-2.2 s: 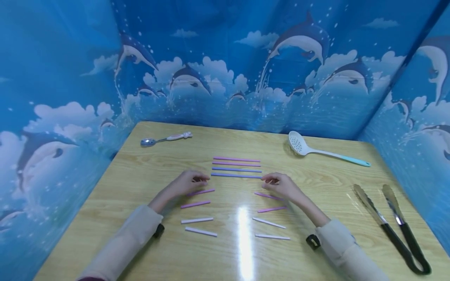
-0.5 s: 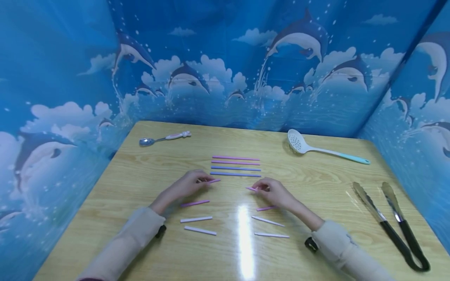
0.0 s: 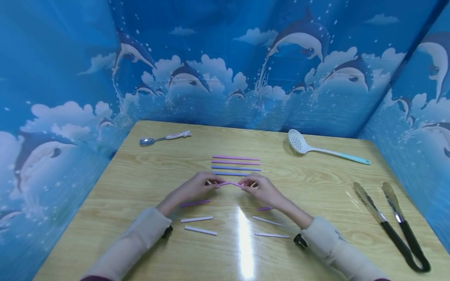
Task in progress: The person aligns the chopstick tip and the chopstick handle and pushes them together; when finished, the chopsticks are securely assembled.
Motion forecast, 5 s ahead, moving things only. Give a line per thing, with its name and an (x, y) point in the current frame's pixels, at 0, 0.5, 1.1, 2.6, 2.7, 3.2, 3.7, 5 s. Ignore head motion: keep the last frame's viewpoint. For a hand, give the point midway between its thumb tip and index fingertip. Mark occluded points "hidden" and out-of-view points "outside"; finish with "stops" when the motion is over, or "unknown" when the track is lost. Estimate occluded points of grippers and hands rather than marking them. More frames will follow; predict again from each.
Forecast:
right hand: (240, 187) (240, 187) (241, 186) (240, 184) (241, 184) (244, 182) stops

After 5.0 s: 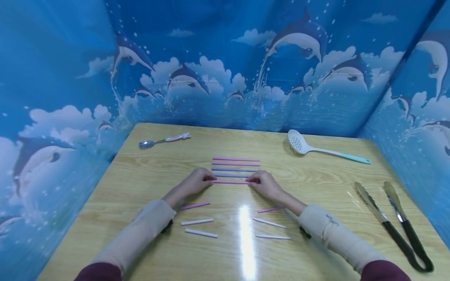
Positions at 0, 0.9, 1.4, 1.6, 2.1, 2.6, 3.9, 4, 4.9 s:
pink chopstick handle: (195, 206) (195, 206) (195, 206) (197, 206) (198, 205) (204, 201) (220, 197) (220, 197) (226, 196)
pink chopstick tip: (271, 209) (271, 209) (271, 209) (271, 210) (270, 210) (264, 207) (245, 197) stops
left hand: (214, 182) (207, 185) (203, 198) (203, 201) (202, 206) (209, 201) (222, 199) stops
right hand: (247, 183) (262, 182) (267, 201) (268, 205) (267, 211) (261, 208) (241, 198) stops

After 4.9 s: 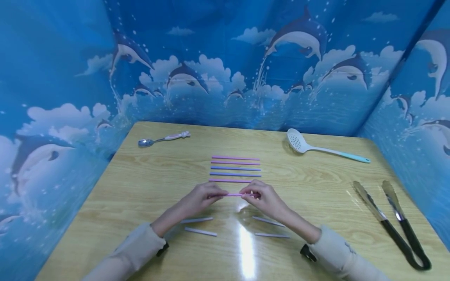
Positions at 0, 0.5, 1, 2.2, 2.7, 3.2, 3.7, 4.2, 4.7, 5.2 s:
white chopstick handle: (197, 220) (197, 220) (197, 220) (197, 220) (197, 220) (197, 220) (197, 220) (197, 220) (200, 220) (206, 211)
white chopstick tip: (269, 222) (269, 222) (269, 222) (269, 222) (269, 222) (269, 222) (269, 222) (269, 222) (266, 221) (260, 215)
left hand: (224, 197) (224, 198) (226, 196) (213, 187) (213, 188) (212, 188) (209, 191) (205, 211) (203, 222) (210, 212)
right hand: (241, 196) (241, 197) (245, 197) (247, 190) (247, 190) (254, 187) (257, 206) (260, 218) (262, 222) (256, 215)

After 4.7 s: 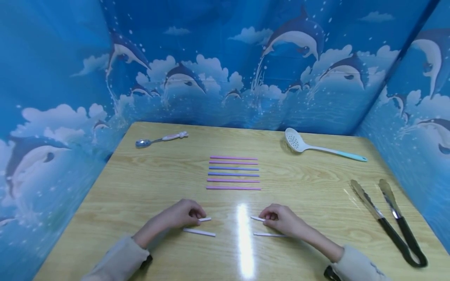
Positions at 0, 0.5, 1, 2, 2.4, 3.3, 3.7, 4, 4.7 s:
white chopstick handle: (198, 220) (205, 212) (217, 208) (221, 200) (221, 202) (224, 203) (226, 204) (227, 204) (224, 200)
white chopstick tip: (264, 220) (259, 214) (246, 210) (248, 203) (248, 202) (252, 204) (253, 204) (253, 203) (252, 199)
left hand: (202, 222) (209, 212) (220, 209) (224, 202) (224, 203) (226, 205) (228, 206) (229, 206) (226, 202)
right hand: (261, 221) (255, 215) (242, 211) (244, 204) (244, 203) (245, 206) (245, 206) (246, 205) (249, 201)

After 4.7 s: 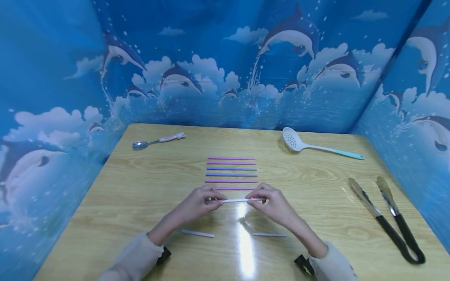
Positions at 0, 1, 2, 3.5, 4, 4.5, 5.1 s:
white chopstick handle: (198, 233) (198, 233) (198, 233) (200, 234) (210, 222) (219, 218) (220, 208)
white chopstick tip: (269, 235) (269, 235) (269, 235) (267, 234) (260, 226) (249, 223) (252, 213)
left hand: (224, 203) (209, 197) (205, 196) (201, 236) (213, 225) (222, 219) (222, 210)
right hand: (247, 201) (250, 198) (253, 193) (264, 236) (257, 227) (246, 224) (248, 213)

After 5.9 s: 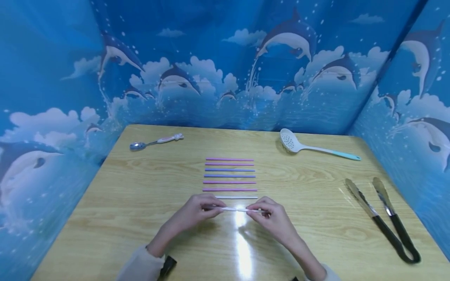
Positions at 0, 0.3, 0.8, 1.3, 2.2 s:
left hand: (223, 210) (226, 208) (227, 208) (226, 208) (215, 205)

